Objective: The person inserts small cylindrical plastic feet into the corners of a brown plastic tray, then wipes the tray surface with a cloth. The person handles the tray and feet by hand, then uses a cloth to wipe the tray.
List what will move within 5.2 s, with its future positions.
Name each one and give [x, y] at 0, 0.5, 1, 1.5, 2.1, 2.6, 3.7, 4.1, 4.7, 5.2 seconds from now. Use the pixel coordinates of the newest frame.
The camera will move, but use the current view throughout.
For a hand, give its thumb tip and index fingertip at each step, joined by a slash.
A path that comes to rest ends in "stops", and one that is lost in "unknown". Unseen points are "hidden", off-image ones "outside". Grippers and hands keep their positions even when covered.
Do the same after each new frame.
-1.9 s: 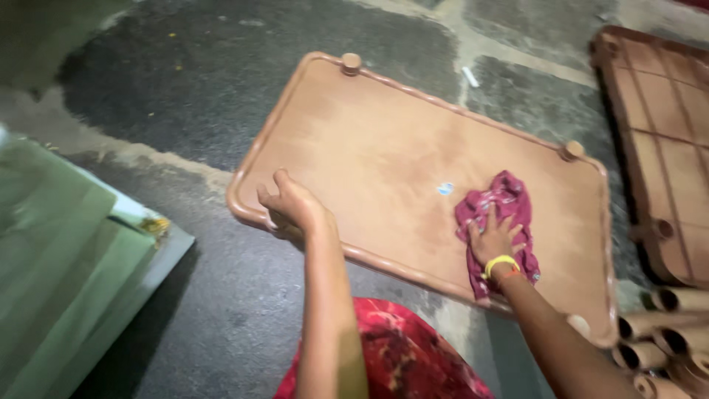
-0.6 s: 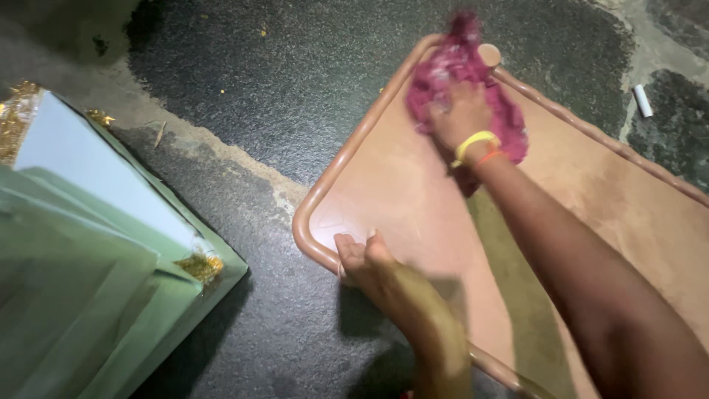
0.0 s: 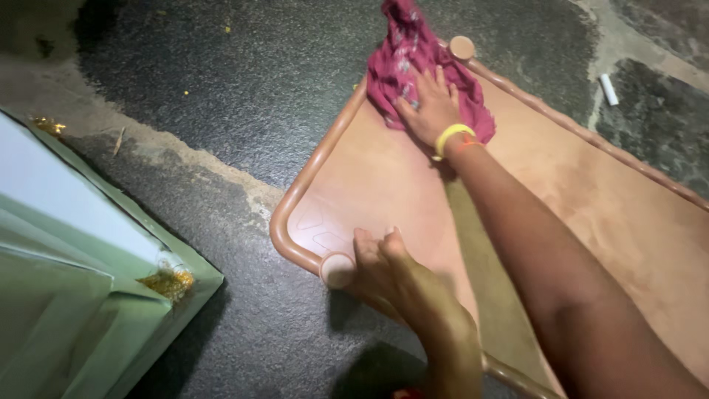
magenta patterned cloth: [421, 80] [643, 210] [321, 144] [289, 225] [603, 333] [614, 346] [577, 216] [682, 243] [699, 279] outside
left hand: [391, 237]/[362, 237] [384, 239]/[364, 230] [365, 244]/[352, 221] [394, 249]/[391, 212] [572, 349]/[550, 306] [542, 339]/[546, 302] [583, 344]/[564, 293] [583, 337]/[565, 289] stops
right hand: [399, 104]/[414, 69] [606, 184]/[648, 198] [343, 160]/[338, 133] [390, 271]/[379, 249] [588, 363]/[603, 336] [567, 365]/[603, 341] [533, 214]/[542, 191] [650, 232]/[659, 210] [681, 258]/outside [699, 293]/outside

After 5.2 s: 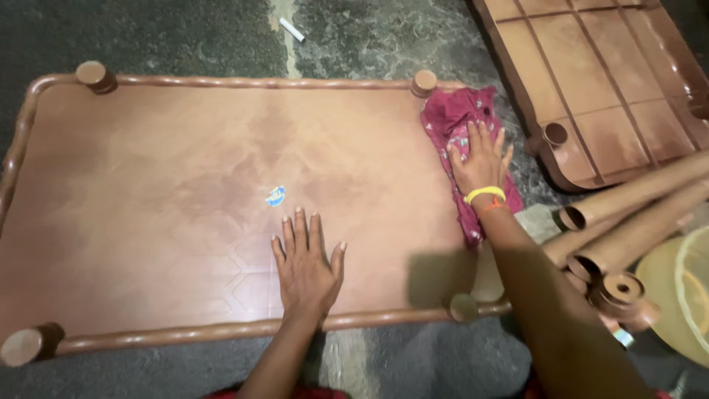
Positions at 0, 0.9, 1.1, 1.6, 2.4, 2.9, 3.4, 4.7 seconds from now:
magenta patterned cloth: [468, 146] [347, 300] [385, 306] [385, 306] [385, 306] [385, 306] [385, 306] [271, 261]
left hand: [342, 244]/[312, 213] [343, 305]/[317, 268] [338, 334]/[317, 291] [321, 321]/[322, 303] outside/[381, 368] outside/[373, 392] outside/[377, 394] [274, 279]/[267, 287]
right hand: [452, 149]/[474, 123] [414, 339]/[437, 306] [426, 365]/[439, 318] [450, 344]/[445, 315] [462, 351]/[459, 312] outside outside [295, 312]/[284, 288]

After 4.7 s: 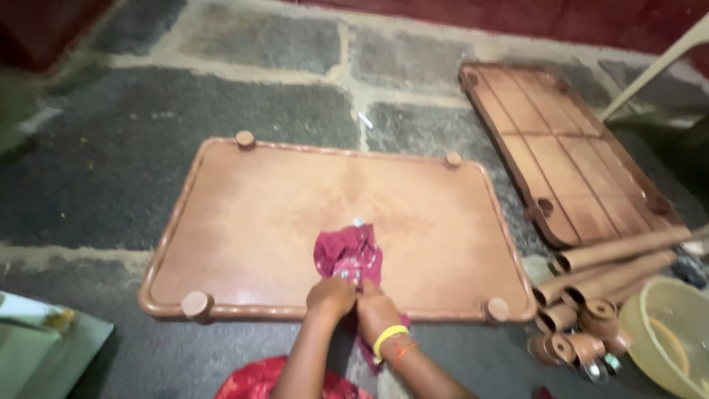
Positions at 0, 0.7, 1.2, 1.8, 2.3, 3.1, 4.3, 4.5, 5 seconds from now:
magenta patterned cloth: [352, 268] [355, 272] [359, 270] [353, 272] [459, 284] [475, 260] [492, 236] [499, 227] [477, 180]
left hand: [354, 280]/[343, 292] [350, 271]/[336, 274] [348, 274]/[338, 276] [350, 275]/[335, 272] [378, 278]/[372, 273] [480, 294]/[470, 261] [496, 288]/[502, 250] [518, 268]/[512, 231] [501, 206]/[487, 179]
right hand: [364, 311]/[357, 292] [355, 317]/[357, 292] [357, 326]/[354, 292] [358, 323]/[354, 292] [465, 329]/[468, 305] [544, 302]/[537, 294] [527, 264]/[527, 255] [528, 263]/[547, 244] [504, 267]/[523, 250]

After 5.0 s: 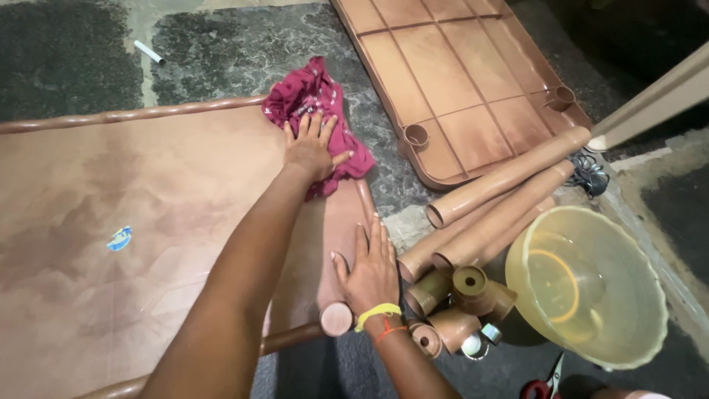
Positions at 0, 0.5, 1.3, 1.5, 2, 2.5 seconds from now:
magenta patterned cloth: [315, 120] [314, 105] [117, 201] outside [376, 173] outside
left hand: [351, 154]/[332, 116] [353, 134]/[329, 98] [177, 224]/[145, 189] outside [367, 189]/[364, 176] [31, 218]/outside
right hand: [334, 255]/[363, 223] [333, 256]/[360, 227] [355, 260]/[378, 230] [350, 260]/[366, 236] [352, 250]/[364, 230] [357, 251]/[366, 235]

